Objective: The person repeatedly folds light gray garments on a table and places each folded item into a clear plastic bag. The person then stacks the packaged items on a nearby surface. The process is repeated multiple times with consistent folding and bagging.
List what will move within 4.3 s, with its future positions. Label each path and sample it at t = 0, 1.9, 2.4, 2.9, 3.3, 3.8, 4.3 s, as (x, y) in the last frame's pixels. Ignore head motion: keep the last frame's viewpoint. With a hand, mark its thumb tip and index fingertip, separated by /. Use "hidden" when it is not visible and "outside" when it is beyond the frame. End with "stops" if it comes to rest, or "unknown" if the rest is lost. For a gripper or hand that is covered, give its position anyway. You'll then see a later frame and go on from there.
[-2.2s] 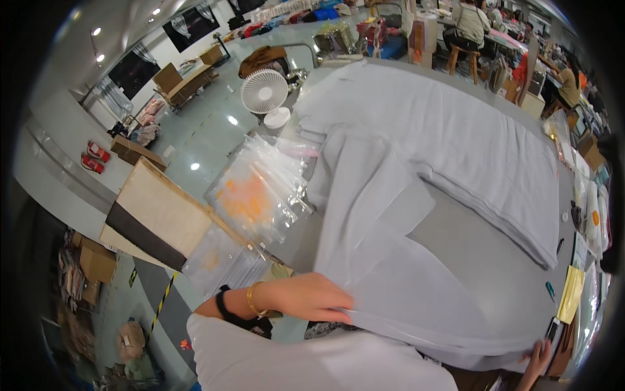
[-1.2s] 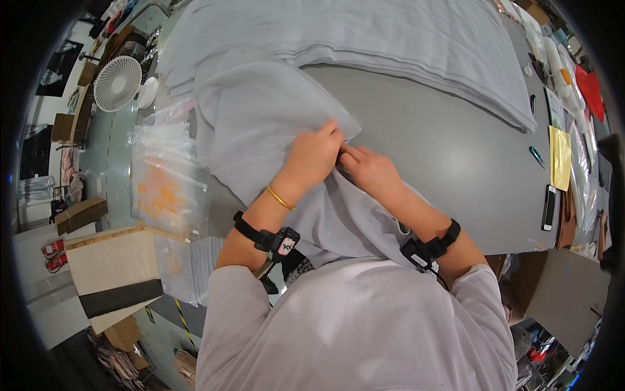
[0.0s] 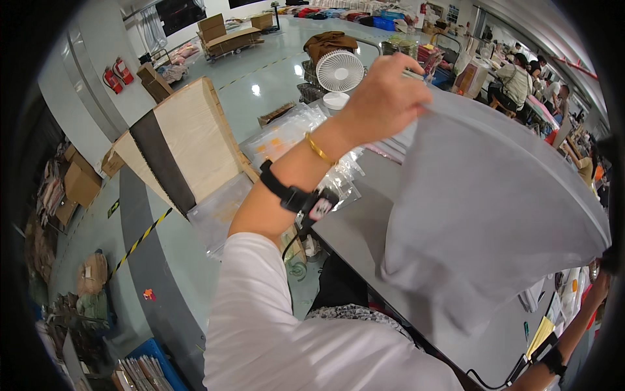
light gray garment: (483, 205) (498, 221) (452, 243) (452, 246) (451, 243) (458, 254) (449, 282)
left hand: (415, 128)/(413, 127) outside (447, 101)/(449, 100) (369, 229)/(377, 217) (339, 224)/(341, 220) (339, 235)/(355, 229) (315, 231)/(320, 232)

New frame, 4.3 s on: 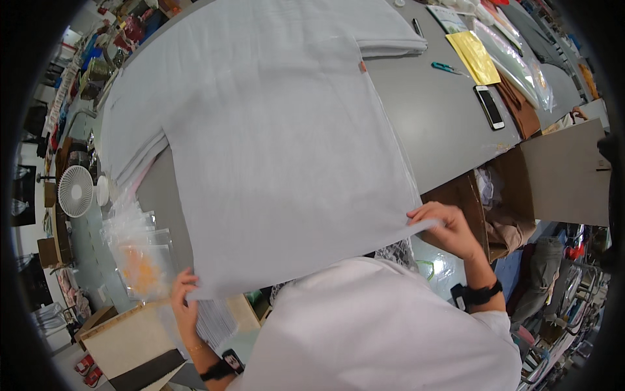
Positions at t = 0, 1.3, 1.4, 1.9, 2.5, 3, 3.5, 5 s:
light gray garment: (288, 176) (282, 136) (281, 136) (317, 150) (267, 166) (259, 168) (257, 168) (318, 154)
left hand: (193, 290)/(195, 287) (169, 162)/(168, 165) (171, 163)/(164, 158) (242, 183)/(226, 163) (223, 177)/(223, 171) (200, 183)/(200, 191) (203, 184)/(199, 184) (139, 240)/(133, 241)
right hand: (424, 224)/(418, 223) (355, 67)/(370, 70) (357, 71)/(373, 68) (420, 99)/(420, 95) (277, 172)/(274, 145) (324, 184)/(300, 161) (319, 185)/(294, 167) (308, 167)/(284, 144)

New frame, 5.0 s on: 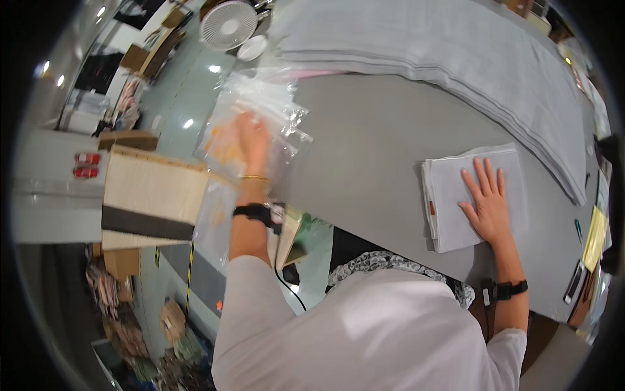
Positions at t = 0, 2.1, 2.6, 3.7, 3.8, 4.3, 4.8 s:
light gray garment: (472, 197) (486, 196) (475, 186) (451, 192) (449, 185) (457, 167) (451, 163)
clear plastic zip bag: (249, 132) hidden (442, 93) (441, 148) (455, 160) (450, 158) (455, 162)
right hand: (462, 201)/(463, 169) (466, 211)/(474, 190) (493, 206)/(507, 185) (432, 183)/(436, 177) (427, 176)/(432, 165) (462, 209)/(457, 181) (442, 201)/(438, 171)

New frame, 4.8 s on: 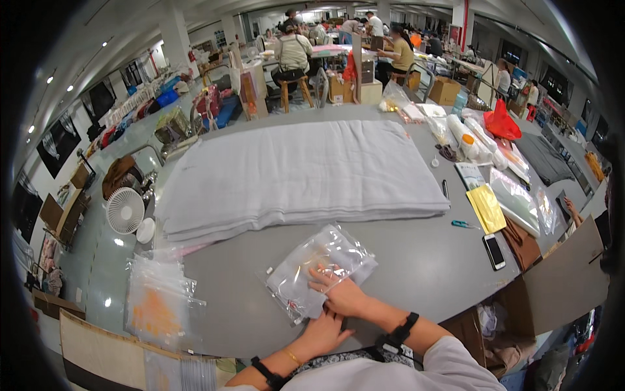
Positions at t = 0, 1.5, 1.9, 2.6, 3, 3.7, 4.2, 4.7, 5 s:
light gray garment: (317, 275) (308, 281) (305, 282) (306, 287) (310, 290) (306, 293) (309, 296) stops
clear plastic zip bag: (320, 272) (311, 281) (307, 282) (309, 287) (313, 290) stops
left hand: (352, 333)/(341, 308) (326, 357)/(316, 329) (324, 357)/(312, 329) (326, 357)/(320, 334) (327, 350)/(326, 333) (329, 354)/(333, 340) (272, 292)/(284, 277) stops
right hand: (327, 305)/(311, 287) (270, 305)/(263, 280) (267, 309)/(256, 287) (294, 300)/(298, 272) (302, 289)/(312, 257) (291, 313)/(278, 293) (290, 322)/(290, 313) (285, 316)/(290, 313) (294, 329)/(287, 322)

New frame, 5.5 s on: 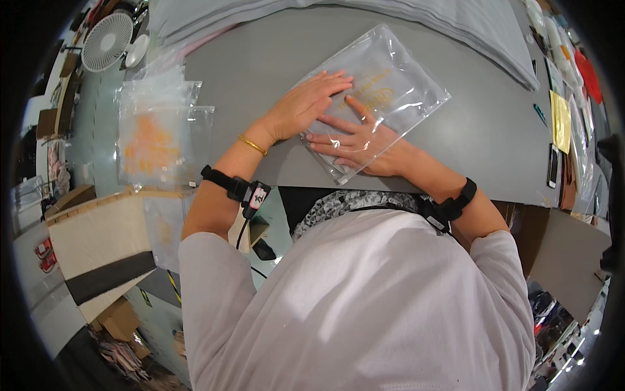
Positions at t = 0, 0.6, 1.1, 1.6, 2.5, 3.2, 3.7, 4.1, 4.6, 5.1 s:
light gray garment: (366, 103) (350, 93) (339, 94) (338, 94) (340, 98) (154, 229) (170, 226) (173, 223) (178, 226) (181, 221)
clear plastic zip bag: (369, 102) (351, 93) (340, 95) (340, 94) (340, 98) (154, 229) (170, 226) (173, 223) (178, 226) (181, 221)
left hand: (330, 94)/(349, 82) (348, 115)/(365, 84) (356, 141)/(378, 105) (355, 149)/(373, 121) (325, 183)/(322, 176) (149, 267)/(145, 252) (186, 241)/(193, 228) (181, 260)/(186, 254) (182, 255)/(185, 241) (186, 251)/(191, 239)
right hand: (342, 165)/(315, 146) (342, 164)/(323, 141) (374, 129)/(370, 87) (389, 117)/(392, 78) (423, 105)/(417, 97) (347, 84)/(347, 85) (218, 217)/(228, 212) (186, 201)/(197, 209) (167, 230)/(152, 215) (175, 228)/(162, 212)

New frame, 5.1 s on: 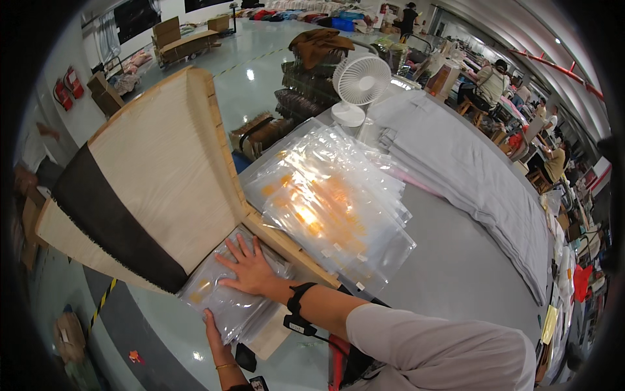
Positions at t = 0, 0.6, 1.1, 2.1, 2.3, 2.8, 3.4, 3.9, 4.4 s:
light gray garment: (483, 171) (483, 171) (483, 171) (483, 171) (483, 171) (483, 171) (502, 211) (497, 224) (493, 234)
left hand: (204, 309)/(213, 301) (221, 305)/(215, 305) (224, 301)/(213, 303) (240, 289)/(219, 274) (226, 288)/(205, 275) (387, 248)/(388, 239) (488, 224)/(480, 232) (457, 204)/(456, 215) (466, 205)/(463, 212)
right hand: (222, 283)/(218, 254) (238, 276)/(228, 252) unknown

